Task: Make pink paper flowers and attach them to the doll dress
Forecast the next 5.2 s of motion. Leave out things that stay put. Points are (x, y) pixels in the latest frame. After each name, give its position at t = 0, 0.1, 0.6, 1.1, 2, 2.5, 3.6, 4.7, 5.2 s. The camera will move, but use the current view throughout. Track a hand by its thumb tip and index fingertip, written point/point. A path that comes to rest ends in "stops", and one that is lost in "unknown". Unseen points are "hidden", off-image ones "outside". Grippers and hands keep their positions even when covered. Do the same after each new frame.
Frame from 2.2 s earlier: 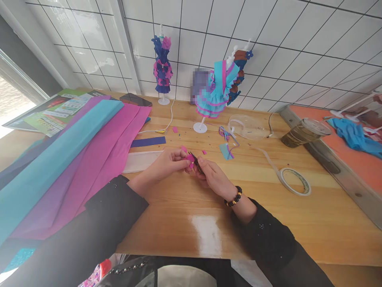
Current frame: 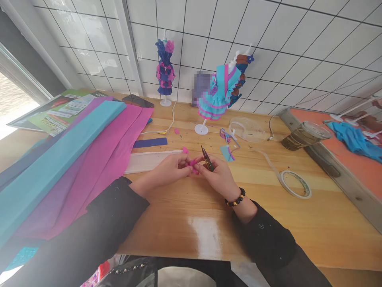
black thread snips: (207, 159) (208, 159) (210, 157) (213, 154) (213, 155) (198, 167) stops
small pink paper piece: (193, 164) (193, 163) (194, 165) (196, 162) (195, 162) (187, 151) (188, 150) (190, 154) (191, 154)
left hand: (193, 170)/(196, 171) (193, 170)/(196, 171) (196, 166)/(196, 169) (198, 165)/(197, 169) (195, 162)/(196, 166) (187, 152)/(187, 155) (188, 152)/(188, 155) (193, 159)/(193, 161) (194, 159)/(194, 160)
right hand: (195, 166)/(195, 164) (195, 165)/(196, 162) (197, 165)/(200, 164) (199, 161)/(202, 158) (200, 159)/(202, 157) (200, 160)/(191, 172) (199, 160)/(191, 170) (200, 157)/(199, 173) (201, 157)/(201, 174)

